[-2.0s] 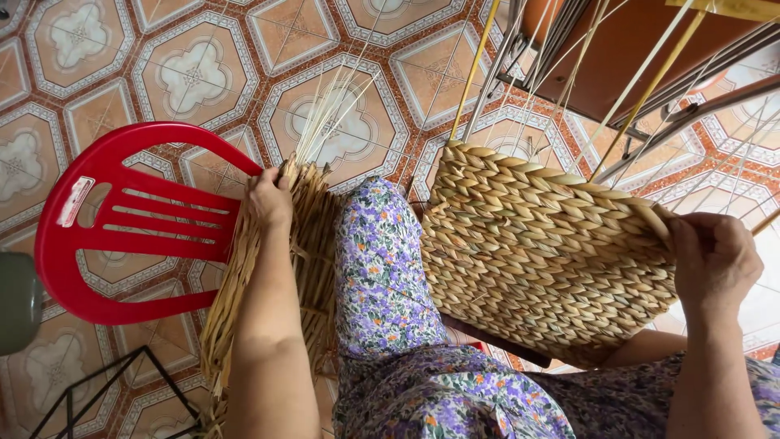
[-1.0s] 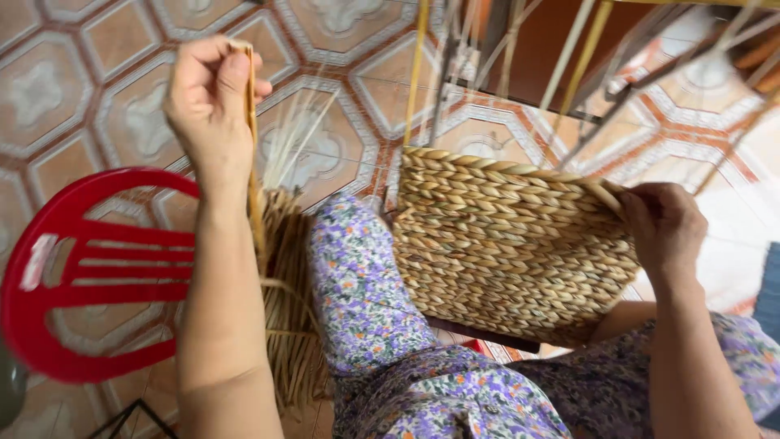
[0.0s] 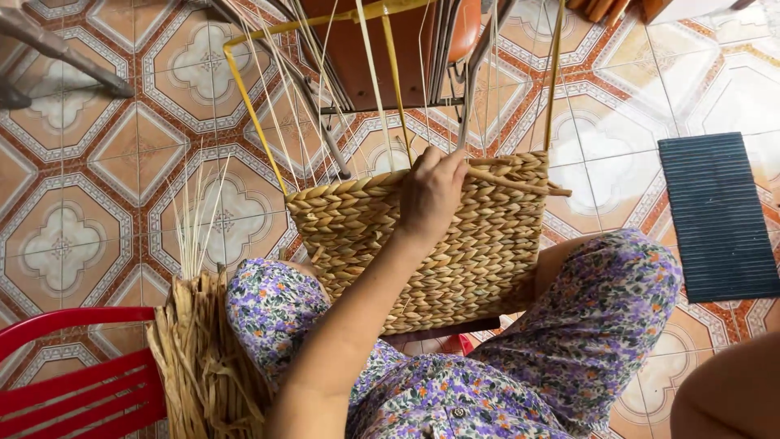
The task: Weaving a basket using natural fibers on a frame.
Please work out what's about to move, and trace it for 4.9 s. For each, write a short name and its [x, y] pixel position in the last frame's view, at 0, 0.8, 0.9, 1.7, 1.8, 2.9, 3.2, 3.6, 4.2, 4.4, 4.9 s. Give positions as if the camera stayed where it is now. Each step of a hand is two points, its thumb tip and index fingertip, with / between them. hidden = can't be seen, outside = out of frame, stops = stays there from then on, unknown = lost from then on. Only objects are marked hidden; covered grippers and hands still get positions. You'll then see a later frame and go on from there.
long dried fiber strand: hidden [634, 155] [640, 153] [658, 185] [644, 202] [640, 189] [582, 84] [555, 76] [537, 160] [588, 154] [611, 174]
short dried fiber strand end: [518, 184] [507, 196] [570, 186] [503, 140] [489, 137] [499, 168] [508, 168] [515, 184] [516, 182] [515, 175] [508, 137]
left hand: [470, 167]/[466, 152] [471, 181]/[466, 174] [473, 172]/[466, 166] [476, 157]/[473, 160] [475, 155]/[473, 154] [496, 164]/[493, 147] [493, 153]/[486, 159] [492, 148]/[491, 142] [492, 139]/[493, 134] [502, 142]/[492, 125] [505, 152]/[505, 146]
right hand: [689, 140]/[666, 138] [480, 166]/[482, 155] [476, 167]/[484, 160] [500, 158]/[500, 147] [494, 152]/[496, 140] [511, 181]/[517, 166] [519, 162]/[518, 151] [539, 137]/[530, 140] [545, 160]/[565, 158] [532, 185]/[541, 179] [523, 147]/[523, 135]

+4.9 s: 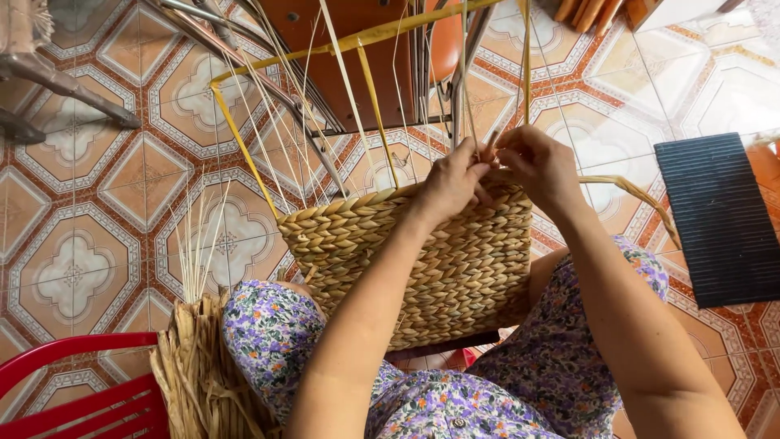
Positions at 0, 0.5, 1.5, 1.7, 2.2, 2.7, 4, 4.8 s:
woven basket panel on yellow frame: [408, 238] [408, 237] [419, 232] [419, 231] [422, 230] [404, 244] [418, 238] [416, 230]
long dried fiber strand: [591, 179] [610, 197] [529, 171] [530, 171] [530, 170] [557, 192] [597, 189] [648, 231]
dried fiber strand with bent tip: hidden hidden [187, 378] [186, 373] [154, 352] [338, 214] hidden [595, 166]
short dried fiber strand end: [491, 146] [509, 170] hidden hidden hidden hidden hidden hidden
left hand: [489, 161]/[488, 155] [507, 160]/[507, 157] [198, 396]/[196, 387] [187, 398]/[194, 393] [130, 410]/[134, 418] [319, 278]/[324, 275] [480, 194]/[480, 185] [500, 173]/[502, 156]
right hand: [506, 155]/[505, 144] [518, 164]/[530, 161] [534, 156]/[548, 152] [536, 157]/[548, 152] [537, 155]/[551, 150] [463, 208]/[458, 178] [735, 131]/[732, 127] [503, 163]/[505, 155]

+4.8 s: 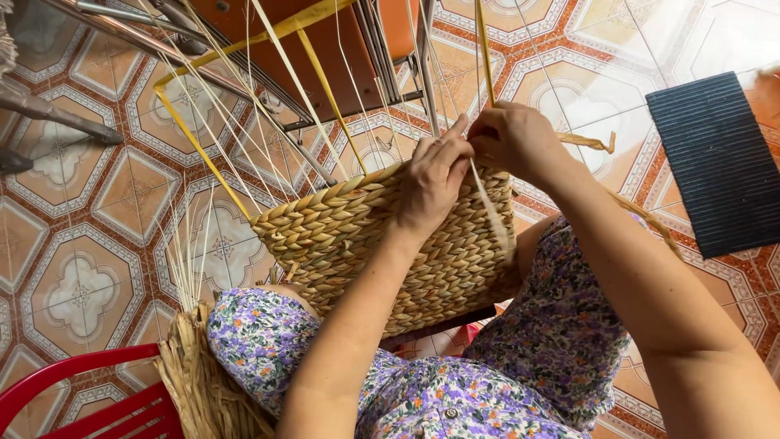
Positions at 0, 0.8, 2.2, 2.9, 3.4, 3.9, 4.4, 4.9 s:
long dried fiber strand: [624, 202] hidden hidden [523, 136] [525, 145] [552, 148] [557, 153] [630, 125]
dried fiber strand with bent tip: [567, 138] [504, 70] [494, 142] [513, 58] [516, 30] [543, 48] [630, 80] [517, 23]
left hand: [470, 157]/[469, 139] [474, 133]/[466, 134] [486, 115]/[480, 114] [500, 130]/[490, 130] [480, 123]/[478, 127] [482, 114]/[484, 106] [510, 119]/[505, 120] [490, 120]/[493, 108]
right hand: [474, 146]/[476, 136] [489, 126]/[491, 127] [501, 159]/[510, 142] [502, 89]/[502, 89] [493, 105]/[475, 90] [532, 74]/[525, 79] [638, 66]/[603, 75] [502, 128]/[509, 122]

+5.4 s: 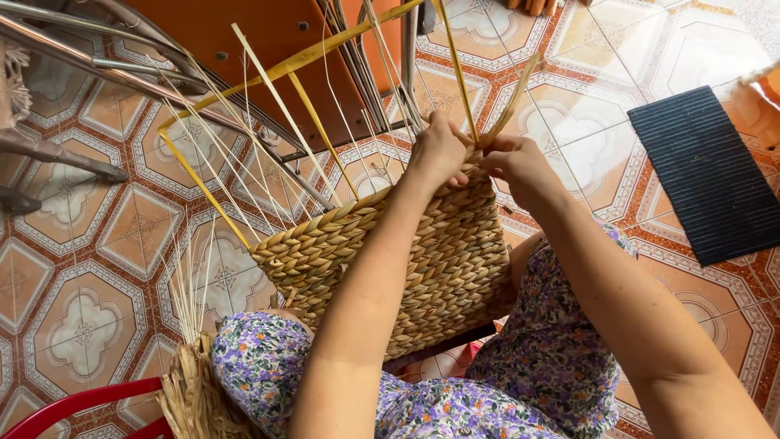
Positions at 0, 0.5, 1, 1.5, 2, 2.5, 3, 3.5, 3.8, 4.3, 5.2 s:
long dried fiber strand: [469, 159] [449, 98] [438, 304] [443, 297] [440, 299] [441, 296] [449, 300] [432, 161] [383, 70] [473, 50] [383, 254]
dried fiber strand with bent tip: [509, 107] [505, 122] [422, 208] [391, 135] [411, 181] [323, 165] [327, 220] [305, 217] [327, 214] [325, 211] [386, 193]
left hand: [452, 138]/[452, 132] [477, 168]/[455, 154] [433, 242]/[444, 251] [459, 135]/[460, 121] [395, 192]/[411, 158] [415, 171]/[403, 154] [445, 210]/[420, 175] [427, 162]/[418, 156] [436, 163]/[435, 145] [453, 135]/[447, 138] [400, 207]/[377, 191]
right hand: [481, 160]/[470, 149] [497, 159]/[487, 134] [472, 156]/[456, 141] [477, 141]/[477, 133] [466, 146]/[463, 140] [461, 147]/[465, 141] [463, 142]/[467, 135] [458, 160]/[457, 147] [459, 147]/[464, 139] [466, 143]/[465, 136] [450, 144]/[459, 142]

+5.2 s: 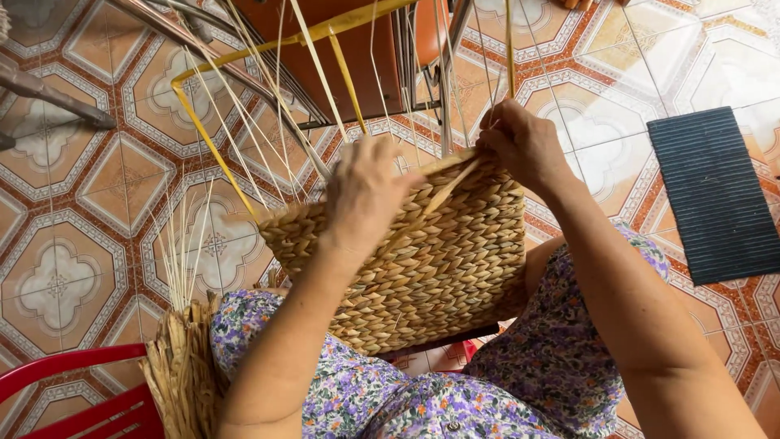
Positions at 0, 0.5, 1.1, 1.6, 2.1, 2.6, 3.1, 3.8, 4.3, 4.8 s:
long dried fiber strand: [402, 235] [463, 166] [347, 277] [342, 259] [325, 116] [441, 102] [331, 208] [360, 193] [356, 94] [315, 133]
dried fiber strand with bent tip: [414, 173] [328, 186] [345, 127] [351, 186] [324, 191] [348, 202] [429, 186] [416, 187] [405, 188] hidden
left hand: [429, 190]/[407, 171] [474, 153]/[446, 140] [454, 144]/[469, 131] [448, 190]/[436, 157] [450, 159]/[436, 143] [473, 161]/[474, 153] [423, 186]/[404, 172] [344, 216]/[340, 207] [428, 138]/[434, 132] [424, 180]/[417, 162]
right hand: [486, 131]/[495, 130] [474, 149]/[474, 139] [477, 144]/[474, 140] [470, 140]/[481, 135] [456, 153]/[456, 143] [465, 143]/[461, 137] [458, 143]/[467, 137] [441, 174]/[433, 158] [453, 147]/[457, 138] [434, 160]/[436, 156]

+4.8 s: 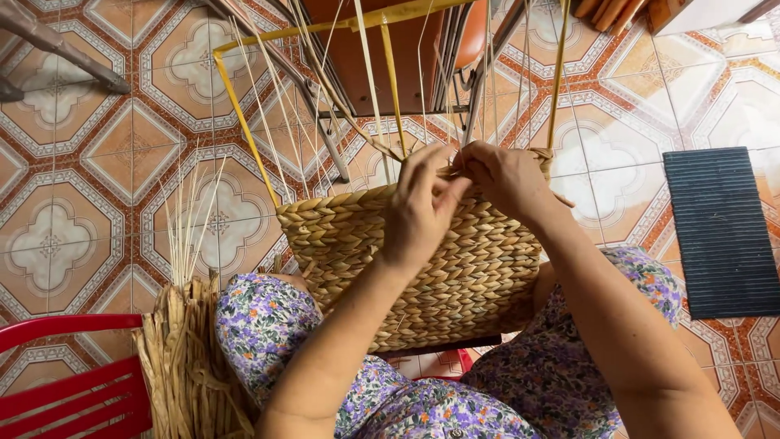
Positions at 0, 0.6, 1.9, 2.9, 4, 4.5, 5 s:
long dried fiber strand: [353, 122] [340, 161] [363, 184] [474, 88] [368, 225] stops
left hand: [457, 183]/[452, 164] [438, 196]/[445, 175] [425, 197]/[422, 189] [430, 171]/[433, 153] [312, 217]/[307, 192] [121, 322]/[117, 320] [182, 294]/[176, 295]
right hand: [465, 165]/[466, 160] [492, 142]/[489, 136] [460, 160]/[463, 155] [450, 167]/[457, 159] [511, 129]/[503, 118] unknown

